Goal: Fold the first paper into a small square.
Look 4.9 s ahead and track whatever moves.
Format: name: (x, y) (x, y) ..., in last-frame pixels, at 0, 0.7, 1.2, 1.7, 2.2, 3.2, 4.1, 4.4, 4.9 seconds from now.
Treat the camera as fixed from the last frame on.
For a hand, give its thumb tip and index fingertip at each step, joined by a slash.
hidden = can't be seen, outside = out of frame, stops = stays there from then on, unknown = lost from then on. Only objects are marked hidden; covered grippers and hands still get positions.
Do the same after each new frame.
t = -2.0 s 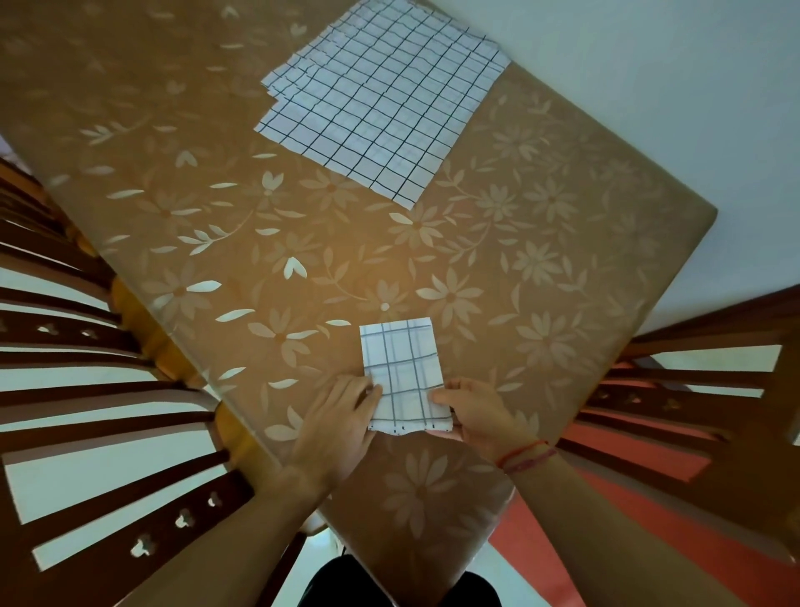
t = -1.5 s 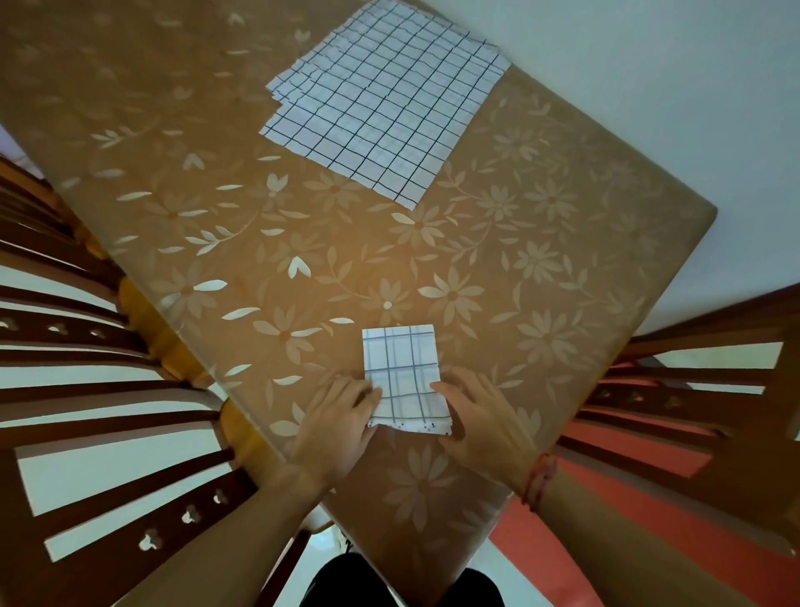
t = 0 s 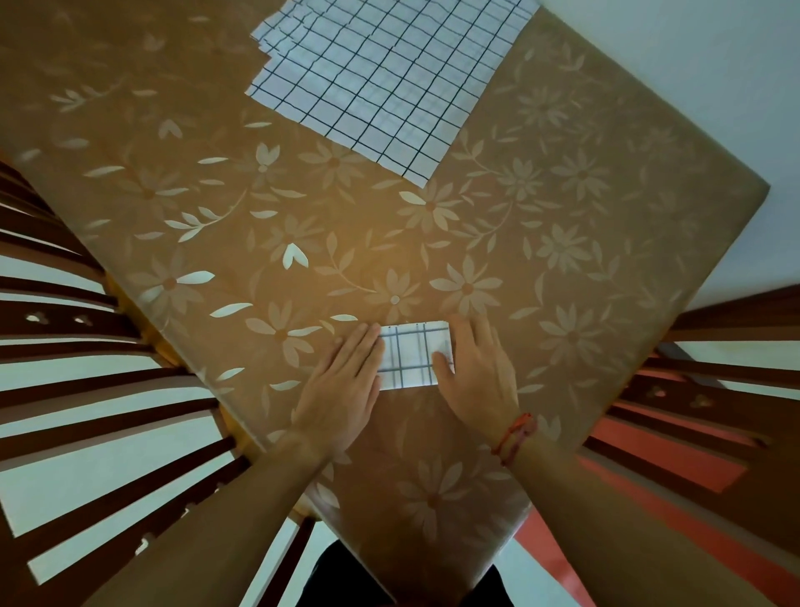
small folded white checked paper: (410, 355) (422, 342) (405, 356) (410, 358) (413, 388) (553, 384) (561, 334) (559, 329) (563, 324)
left hand: (377, 372)/(376, 340) (378, 375)/(374, 334) (375, 373)/(374, 336) (374, 373)/(392, 319) (375, 371)/(386, 358) (516, 348)/(523, 347) (535, 302)/(551, 293) (535, 298)/(540, 290) (527, 292)/(539, 287)
right hand: (441, 351)/(448, 325) (386, 364)/(386, 324) (427, 364)/(432, 322) (424, 375)/(418, 320) (438, 376)/(460, 385) (596, 403)/(593, 388) (588, 355)/(589, 357) (589, 348)/(590, 348) (593, 344)/(603, 344)

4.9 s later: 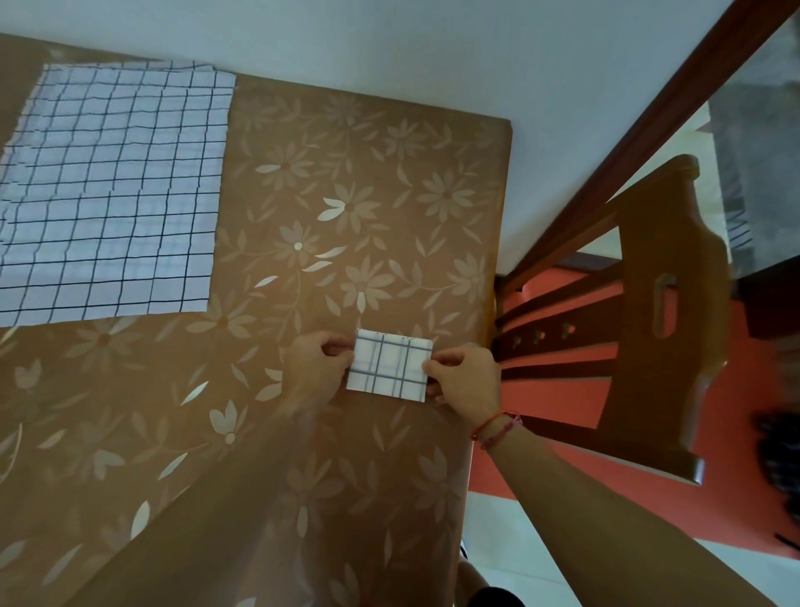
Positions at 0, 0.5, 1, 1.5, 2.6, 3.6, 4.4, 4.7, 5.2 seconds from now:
small folded white checked paper: (390, 364) (402, 367) (405, 369) (416, 363) (402, 366) (404, 371) (406, 370) (405, 370) (410, 362)
left hand: (345, 354)/(352, 343) (360, 360)/(365, 349) (352, 359)/(362, 350) (365, 379)/(373, 343) (365, 364)/(366, 330) (357, 366)/(375, 353) (356, 370)/(377, 356) (354, 369)/(354, 352) (265, 468)/(240, 420)
right hand: (427, 363)/(427, 365) (440, 363)/(437, 362) (450, 358)/(452, 359) (382, 369)/(381, 334) (412, 373)/(423, 328) (447, 378)/(422, 372) (445, 374)/(425, 382) (444, 381)/(425, 370) (357, 455)/(373, 391)

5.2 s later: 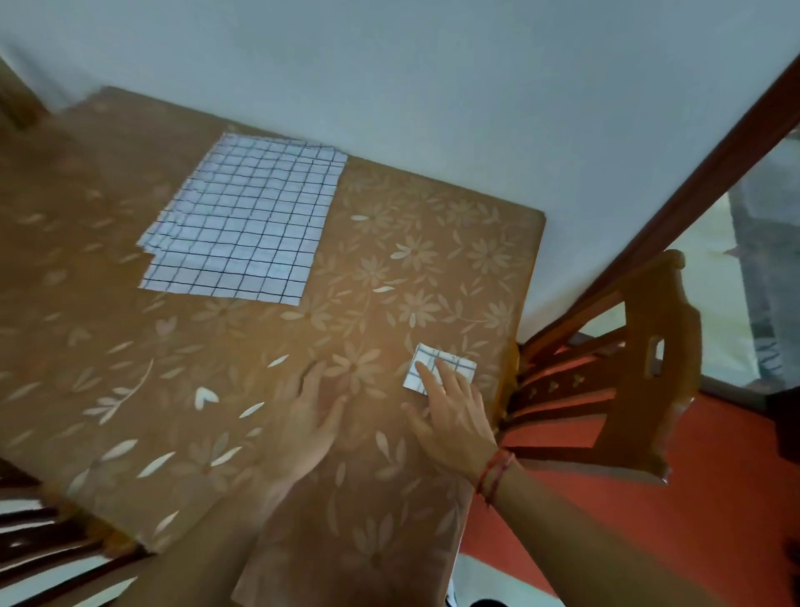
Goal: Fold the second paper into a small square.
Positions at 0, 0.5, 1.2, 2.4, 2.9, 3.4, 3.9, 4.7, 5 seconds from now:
white paper with black grid: (248, 225) (248, 225) (248, 225) (257, 231) (254, 250) (251, 278) (259, 316) (243, 423) (241, 423)
left hand: (343, 393)/(330, 362) (243, 457)/(201, 414) (180, 470)/(131, 435) (264, 303)/(246, 285) (262, 318)/(257, 306) (242, 342)/(240, 330) (198, 417)/(199, 410) (148, 511)/(156, 509) (114, 482)/(109, 470)
right hand: (405, 402)/(420, 368) (334, 416)/(338, 368) (281, 399)/(277, 340) (293, 302)/(292, 275) (288, 312)/(287, 287) (282, 360)/(287, 321) (322, 368)/(317, 362) (346, 419)/(349, 411) (326, 396)/(341, 394)

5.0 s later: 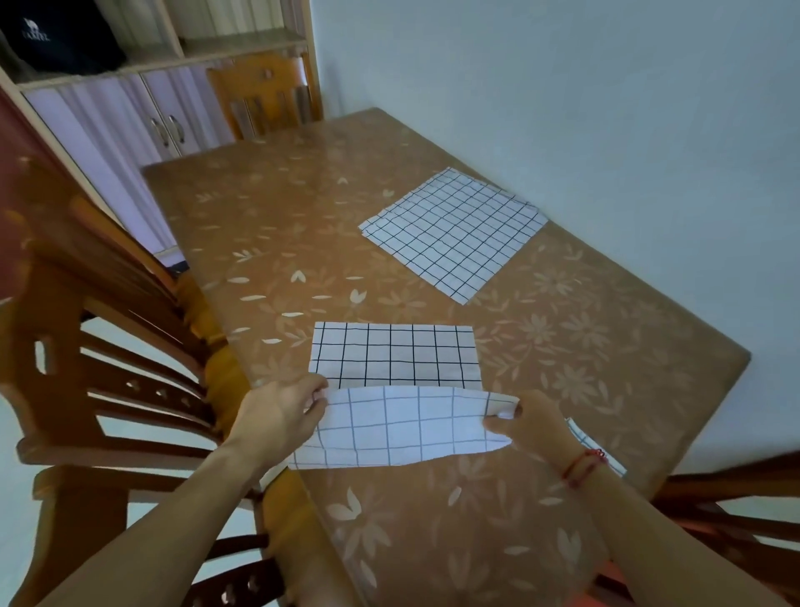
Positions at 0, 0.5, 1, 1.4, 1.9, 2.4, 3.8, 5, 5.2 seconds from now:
white paper with black grid: (398, 403) (392, 366) (390, 362) (387, 358) (389, 361) (387, 364) (389, 363) (405, 364) (419, 365)
left hand: (321, 398)/(322, 387) (383, 455)/(390, 433) (387, 463)/(392, 435) (385, 450)/(384, 425) (381, 456)/(380, 431) (328, 459)/(313, 440) (391, 409)/(393, 378) (392, 424)/(392, 387) (398, 426)/(400, 386)
right hand: (486, 420)/(508, 426) (470, 354)/(477, 362) (460, 340)/(463, 334) (427, 404)/(432, 372) (397, 472)/(401, 438) (372, 469)/(383, 439) (461, 403)/(473, 398) (474, 367)/(477, 376) (491, 376)/(492, 380)

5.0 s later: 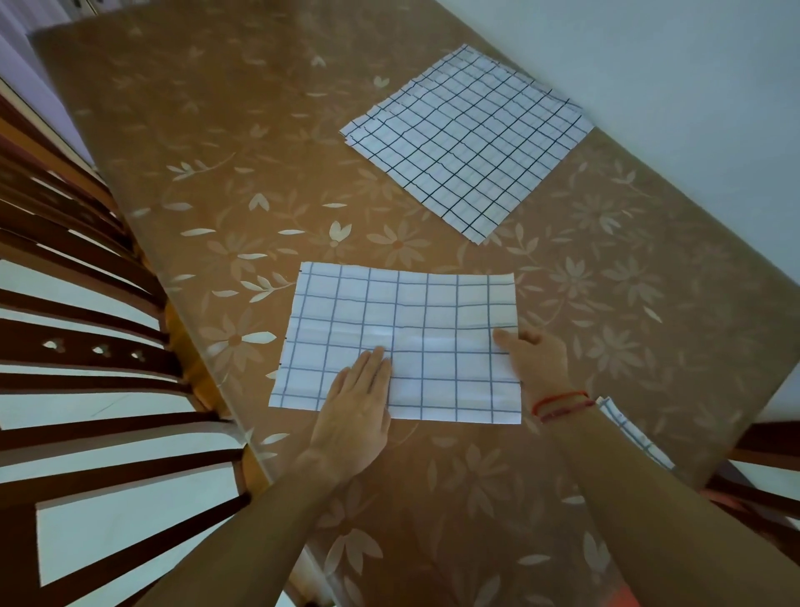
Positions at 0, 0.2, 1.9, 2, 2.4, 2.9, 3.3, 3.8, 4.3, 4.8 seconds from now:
white paper with black grid: (402, 343) (422, 346) hidden (422, 437) (424, 405) (420, 395) stops
right hand: (493, 335)/(495, 345) (515, 348)/(517, 355) unknown

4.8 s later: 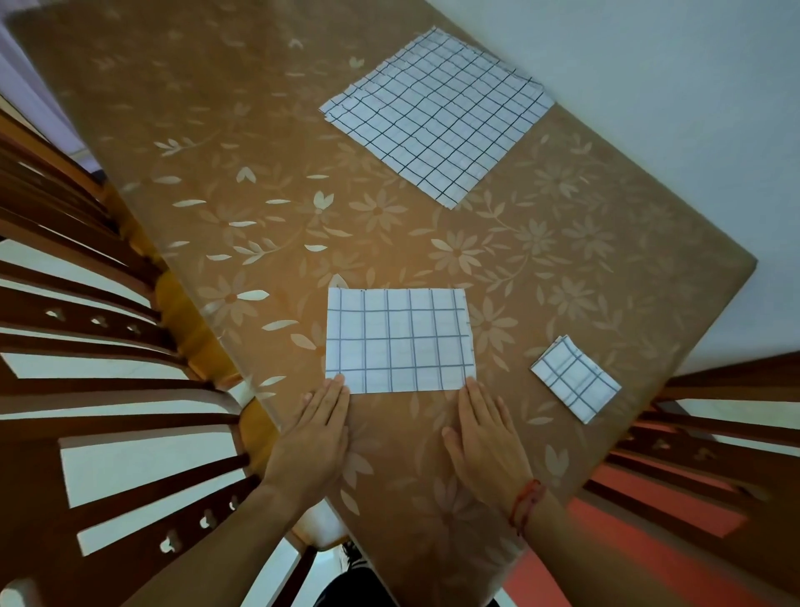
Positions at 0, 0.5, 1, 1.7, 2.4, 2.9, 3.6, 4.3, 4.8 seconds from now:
white paper with black grid: (399, 339) (399, 339) (400, 337) (431, 326) (418, 364) (409, 384) (409, 361) (407, 350) (410, 349)
left hand: (344, 416)/(340, 393) (341, 420)/(340, 393) (341, 421)/(341, 395) (366, 403)/(364, 365) (369, 444)/(372, 387) (358, 450)/(360, 403) (352, 391)/(350, 383) (362, 370)/(352, 352) (375, 372)/(366, 322)
right hand: (451, 424)/(466, 393) (473, 346)/(476, 355) (449, 315)/(463, 329) (476, 338)/(478, 353) (432, 436)/(431, 407) (468, 422)/(458, 415) (456, 388)/(461, 394) (451, 353)/(461, 364) (453, 348)/(465, 343)

